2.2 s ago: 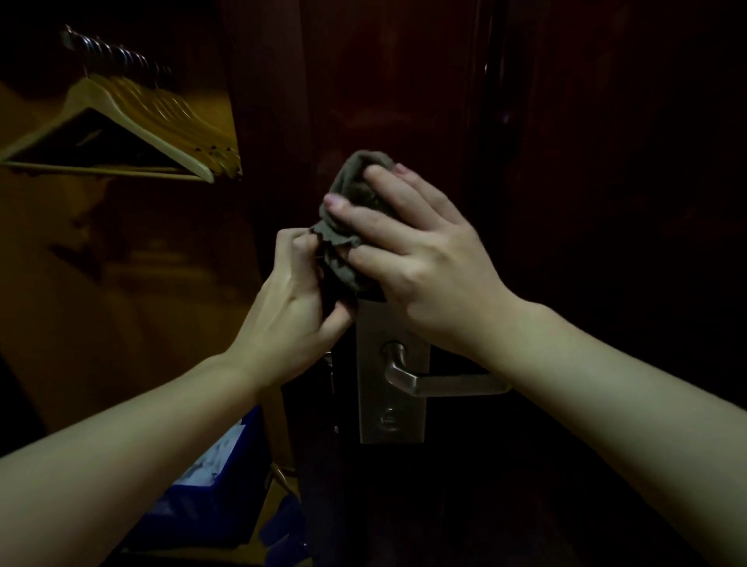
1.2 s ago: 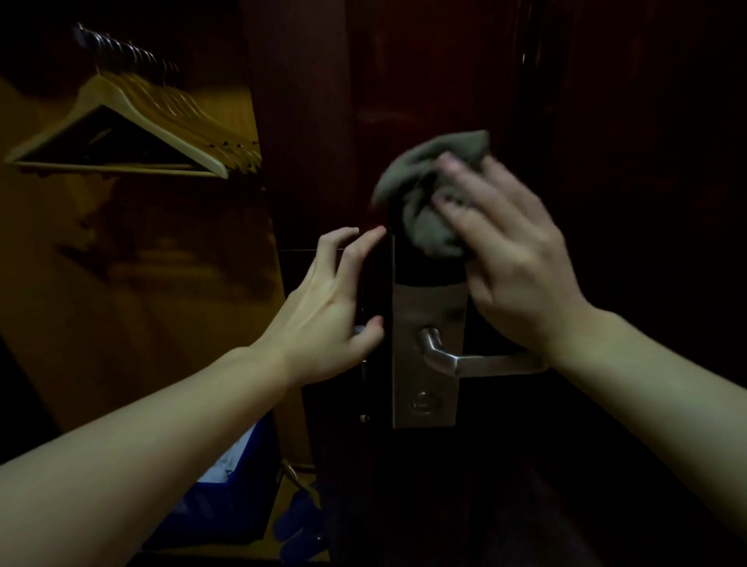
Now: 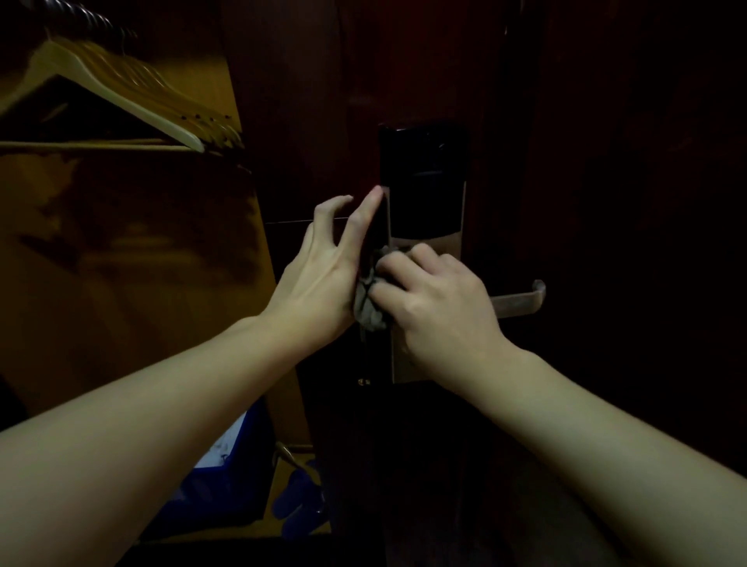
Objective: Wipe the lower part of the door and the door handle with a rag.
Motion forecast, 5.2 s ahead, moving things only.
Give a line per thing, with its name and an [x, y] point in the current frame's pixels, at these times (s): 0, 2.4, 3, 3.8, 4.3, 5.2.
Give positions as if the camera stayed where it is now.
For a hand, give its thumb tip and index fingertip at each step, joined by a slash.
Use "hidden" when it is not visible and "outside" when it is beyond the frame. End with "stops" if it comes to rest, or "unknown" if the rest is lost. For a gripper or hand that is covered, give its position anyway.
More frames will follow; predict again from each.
grey-green rag: [373, 292] [468, 301] [505, 274] [547, 265] [461, 290] [434, 386]
left hand: [380, 287]/[379, 184] [422, 259]/[378, 195] [423, 273]/[408, 208] [419, 274]/[411, 210] [407, 283]/[395, 231] [411, 326]/[395, 277]
right hand: [388, 300]/[383, 292] [482, 302]/[481, 279] [528, 264]/[500, 277] [559, 274]/[545, 252] [438, 337]/[454, 304] [447, 382]/[437, 371]

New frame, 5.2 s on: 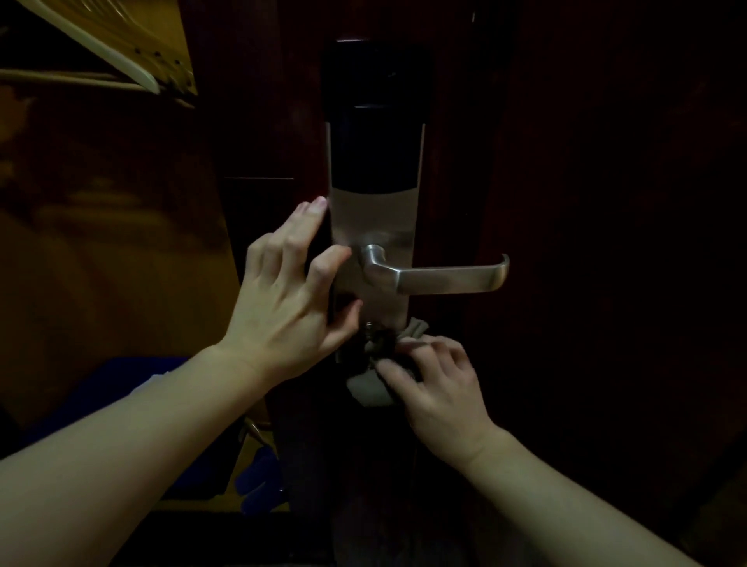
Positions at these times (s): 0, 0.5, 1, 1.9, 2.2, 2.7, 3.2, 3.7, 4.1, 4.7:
grey-green rag: [383, 368] [405, 357] [392, 448] [428, 480] [447, 502] [474, 516] [401, 533] [382, 554] [372, 549] [385, 563]
left hand: [358, 298]/[341, 239] [405, 332]/[345, 267] [406, 420]/[371, 387] [404, 484]/[399, 458] [420, 479]/[422, 452] [421, 496]/[433, 465] [365, 542]/[370, 514] outside/[348, 546] outside/[347, 557] outside
right hand: [398, 366]/[387, 352] [420, 393]/[403, 366] [403, 478]/[394, 455] [436, 500]/[426, 483] [468, 523]/[453, 506] [492, 533]/[478, 515] [417, 554]/[399, 539] outside/[386, 556] outside/[377, 553] outside

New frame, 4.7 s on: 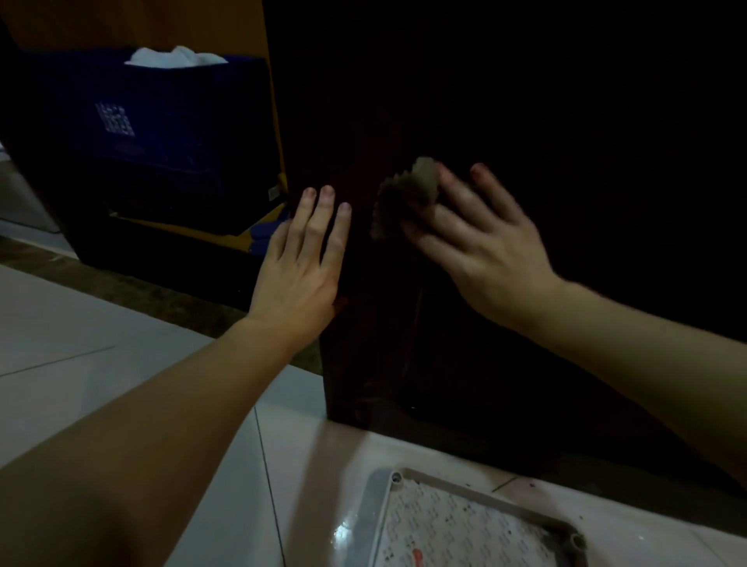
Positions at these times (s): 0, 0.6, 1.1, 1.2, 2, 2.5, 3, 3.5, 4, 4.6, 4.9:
grey-green rag: [405, 196] [420, 216] [346, 356] [335, 354] [336, 432] [354, 444] [442, 444] outside outside outside outside
spray bottle with pink liquid: hidden outside outside outside outside outside outside outside outside outside [675, 519]
left hand: [348, 289]/[335, 203] [337, 323]/[348, 246] [311, 370]/[344, 325] [306, 372]/[335, 327] [301, 374]/[331, 331] [310, 378]/[336, 334] [377, 385]/[392, 355] [579, 474]/[574, 451] outside outside outside/[649, 522]
right hand: [438, 242]/[412, 216] [442, 255]/[422, 218] [392, 368]/[374, 345] [386, 368]/[370, 344] [399, 443]/[368, 425] [395, 451]/[404, 451] [428, 466]/[430, 455] [569, 555]/[560, 537] outside outside outside

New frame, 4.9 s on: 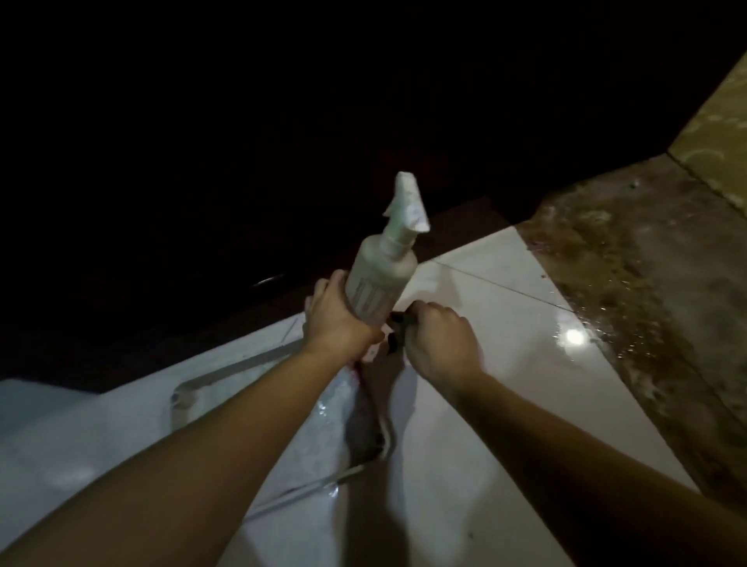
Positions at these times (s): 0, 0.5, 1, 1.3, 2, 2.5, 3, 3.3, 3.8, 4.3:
grey-green rag: [399, 327] [167, 394] [224, 436] [223, 436] [270, 368] stops
spray bottle with pink liquid: [381, 271] [208, 371] [240, 379] [233, 388] [233, 388] [233, 388] [237, 321] [233, 305] [221, 329] [216, 346]
white perforated plastic tray: [286, 430] [286, 430] [286, 430] [286, 430] [314, 387] [313, 371] stops
left hand: [387, 333]/[358, 288] [242, 411]/[199, 381] [266, 424]/[227, 381] [220, 446]/[177, 410] [258, 401]/[241, 401] [261, 388]/[244, 391] [274, 319]/[210, 315] [260, 290]/[219, 275] [259, 334]/[218, 302] [251, 367]/[213, 324]
right hand: [403, 317]/[404, 320] [268, 362]/[279, 349] [302, 382]/[301, 383] [306, 383]/[305, 364] [364, 347]/[368, 331] [351, 336]/[357, 318] [350, 347]/[355, 321] [344, 344]/[348, 315] [353, 346]/[358, 317] [359, 345]/[364, 318]

